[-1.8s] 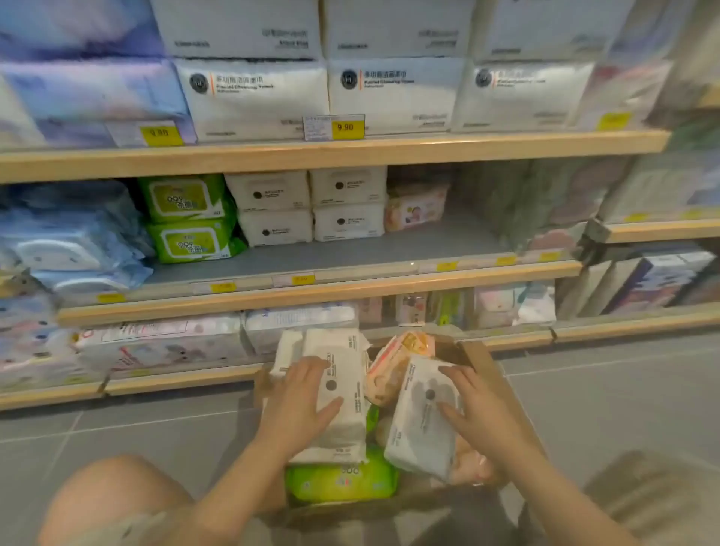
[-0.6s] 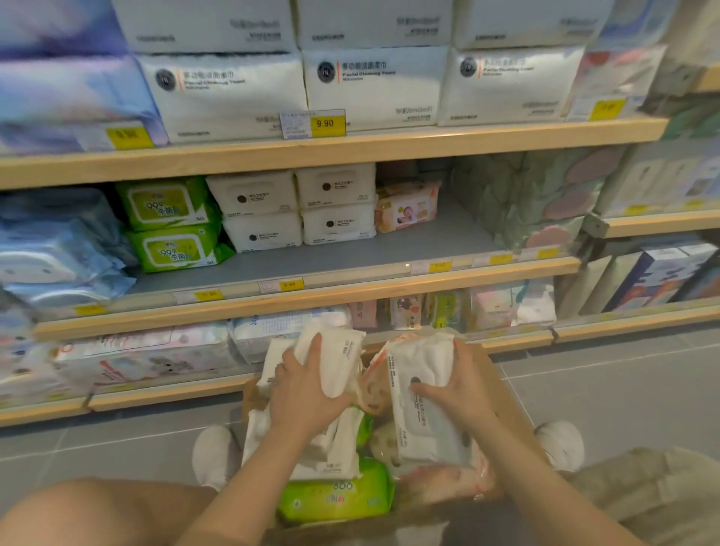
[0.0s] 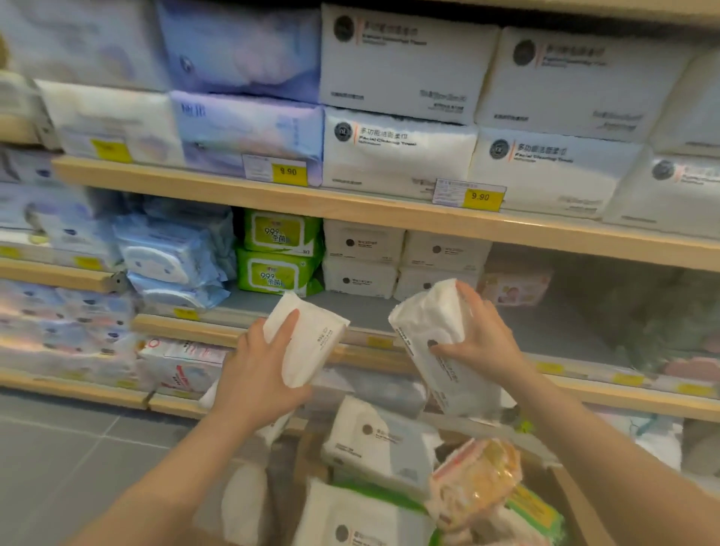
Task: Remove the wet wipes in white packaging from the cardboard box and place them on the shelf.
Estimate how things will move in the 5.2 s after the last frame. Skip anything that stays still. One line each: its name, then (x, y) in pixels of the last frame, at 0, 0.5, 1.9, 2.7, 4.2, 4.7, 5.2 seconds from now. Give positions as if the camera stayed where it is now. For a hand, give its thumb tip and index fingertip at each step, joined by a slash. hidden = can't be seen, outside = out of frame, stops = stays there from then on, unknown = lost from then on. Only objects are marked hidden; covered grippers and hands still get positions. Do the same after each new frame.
white wet wipes pack: (446, 349) (373, 304) (355, 288) stops
white wet wipes pack: (287, 360) (246, 354) (287, 356) (389, 413) (419, 345) (447, 349) (451, 306)
left hand: (311, 384)/(290, 309) (272, 368)/(251, 309) (307, 375)/(290, 312) (380, 401)/(392, 350) (420, 373)/(410, 321) (436, 332)/(413, 300) (388, 342)/(371, 340)
right hand: (430, 347)/(458, 280) (354, 307)/(348, 266) (332, 323)/(359, 291) (381, 396)/(394, 329) (437, 359)/(450, 272) (464, 369)/(449, 311) (461, 324)/(458, 281)

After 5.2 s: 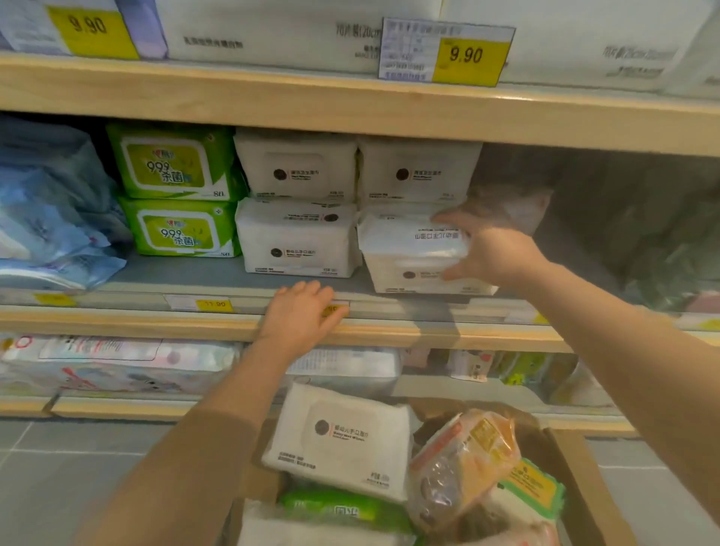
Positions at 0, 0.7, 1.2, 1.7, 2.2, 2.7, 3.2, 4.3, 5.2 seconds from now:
white wet wipes pack: (425, 252) (410, 243) (412, 240) (417, 244) stops
white wet wipes pack: (321, 529) (321, 529) (321, 529) (321, 529) (321, 529) outside outside (544, 496) (351, 274)
white wet wipes pack: (341, 440) (341, 440) (341, 440) (341, 440) (341, 440) (341, 440) (341, 440) (350, 444) (134, 382)
left hand: (345, 308)/(323, 306) (330, 264)/(330, 212) (334, 257)/(329, 213) (286, 453)/(278, 409) outside outside/(248, 524) outside (361, 494)/(387, 397) (163, 435)/(169, 313)
right hand: (440, 276)/(433, 215) (420, 262)/(404, 216) (418, 264)/(400, 214) (381, 439)/(377, 365) outside/(307, 520) outside outside (555, 536)/(554, 474) (326, 303)/(347, 233)

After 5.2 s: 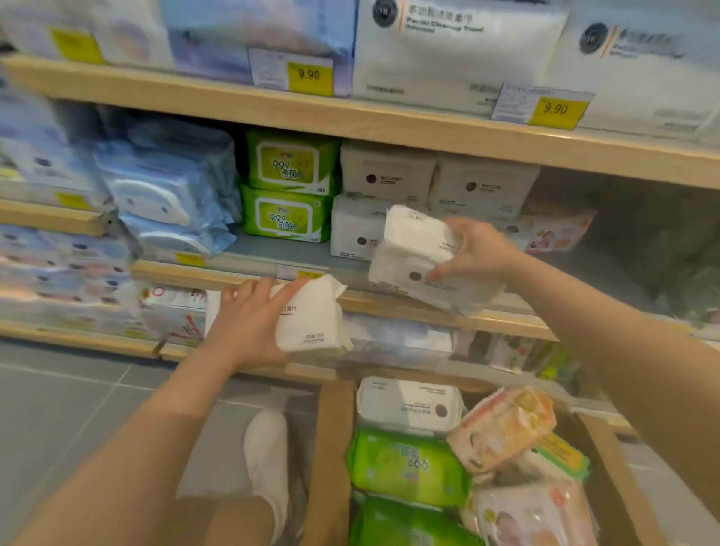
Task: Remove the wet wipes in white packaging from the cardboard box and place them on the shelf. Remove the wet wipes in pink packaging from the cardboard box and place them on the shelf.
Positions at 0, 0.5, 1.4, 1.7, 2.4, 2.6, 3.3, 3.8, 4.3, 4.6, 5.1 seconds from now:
white wet wipes pack: (431, 261) (380, 245) (376, 252) stops
white wet wipes pack: (281, 319) (282, 296) (334, 322) (415, 350) (510, 362) (505, 369) (508, 350) (516, 257) (475, 265) (473, 266) (483, 269)
left hand: (301, 358)/(304, 273) (299, 331)/(301, 254) (358, 361)/(356, 279) (418, 386)/(438, 301) (485, 369)/(468, 295) (478, 381)/(473, 320) (497, 376)/(492, 308) (419, 274)/(415, 237) (418, 281)/(415, 237) (414, 286)/(415, 239) (444, 287)/(438, 242)
right hand: (424, 277)/(436, 228) (367, 256)/(369, 209) (391, 286)/(397, 258) (431, 353)/(451, 320) (547, 377)/(559, 331) (536, 383)/(548, 332) (525, 380)/(524, 304) (533, 285)/(542, 221) (488, 284)/(502, 233) (483, 284)/(502, 234) (520, 291)/(529, 248)

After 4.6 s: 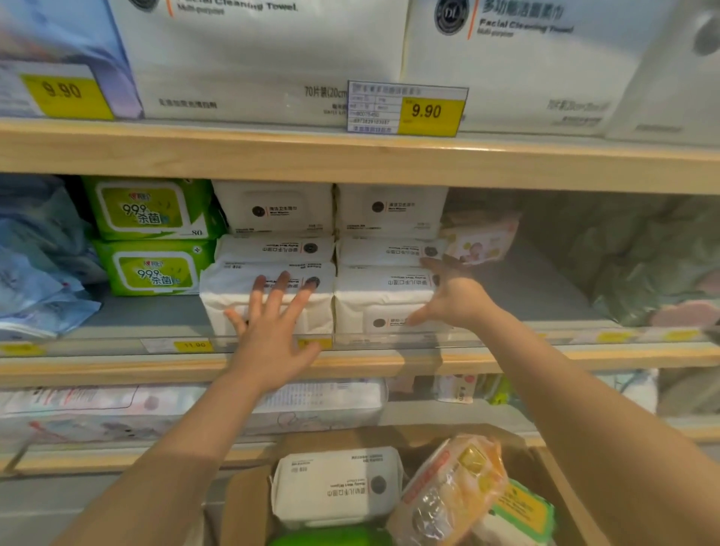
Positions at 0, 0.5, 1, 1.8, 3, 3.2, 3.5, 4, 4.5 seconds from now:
pink baby wipes pack: (449, 491) (449, 491) (449, 491) (449, 491) (449, 491) (449, 491) (453, 500) (470, 523) (469, 526)
left hand: (318, 341)/(314, 281) (347, 343)/(333, 285) outside outside outside outside/(386, 527) outside/(336, 493) outside/(333, 483) outside/(333, 480)
right hand: (404, 322)/(421, 256) (439, 334)/(445, 275) outside/(520, 535) outside outside/(450, 545) outside/(421, 538) (436, 504)/(437, 456) outside/(488, 516) (493, 506)/(516, 488)

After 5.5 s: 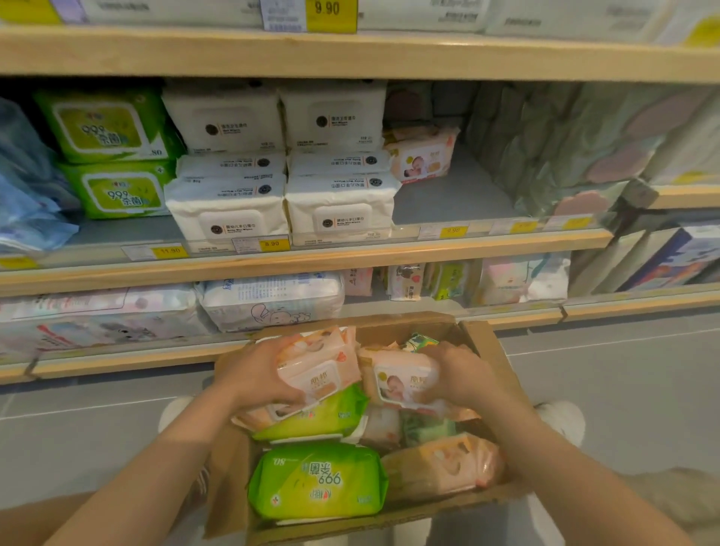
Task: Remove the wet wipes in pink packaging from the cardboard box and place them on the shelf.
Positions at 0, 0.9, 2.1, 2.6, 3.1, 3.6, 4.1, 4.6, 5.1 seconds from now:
pink baby wipes pack: (304, 377) (348, 228) (347, 229) (365, 230) (429, 259) (458, 285) (482, 218) (440, 201) (434, 199)
pink baby wipes pack: (411, 381) (462, 177) (430, 177) (434, 167) stops
left hand: (311, 402)/(304, 332) (352, 247)/(345, 192) (352, 247)/(352, 191) (366, 260)/(363, 199) (413, 273)/(373, 205) (431, 288)/(409, 252) (405, 195)/(383, 167) (381, 198)/(368, 175) (393, 181)/(378, 157)
right hand: (416, 396)/(415, 354) (481, 198)/(482, 153) (425, 196)/(416, 160) (402, 238)/(411, 177) (461, 273)/(462, 246) (461, 299)/(453, 228) (486, 240)/(483, 178) (430, 211)/(427, 174) (420, 187)/(423, 169)

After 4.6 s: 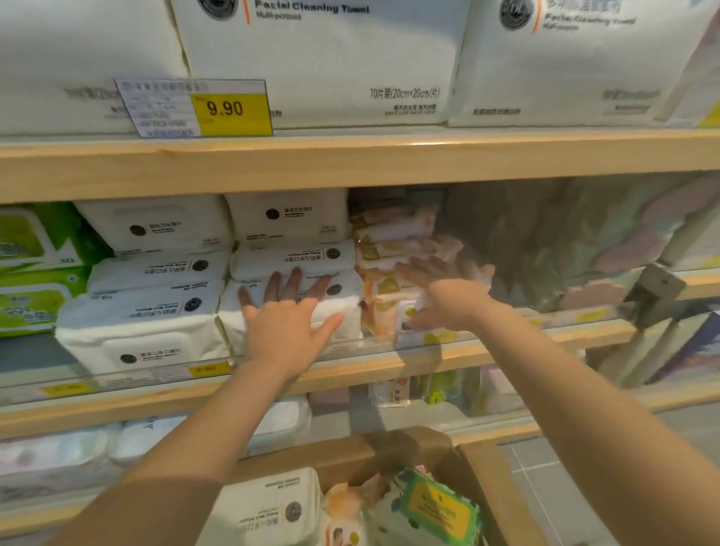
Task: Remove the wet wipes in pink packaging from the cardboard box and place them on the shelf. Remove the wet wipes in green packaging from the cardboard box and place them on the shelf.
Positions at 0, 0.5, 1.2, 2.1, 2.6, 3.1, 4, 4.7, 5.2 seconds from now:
green leaf-print wipes pack with yellow lid: (428, 512) (428, 512) (428, 512) (428, 512) (428, 512) (410, 511) outside outside outside
left hand: (341, 309)/(328, 276) (356, 287)/(339, 254) (395, 284)/(372, 256) (386, 292)/(364, 283) outside/(267, 533) outside outside/(316, 536) outside/(284, 518) outside/(295, 511)
right hand: (407, 316)/(401, 268) (391, 291)/(396, 264) (425, 274)/(429, 255) (456, 275)/(465, 272) (440, 524)/(451, 465) outside/(425, 473) outside/(354, 543) outside/(300, 531) outside/(418, 543)

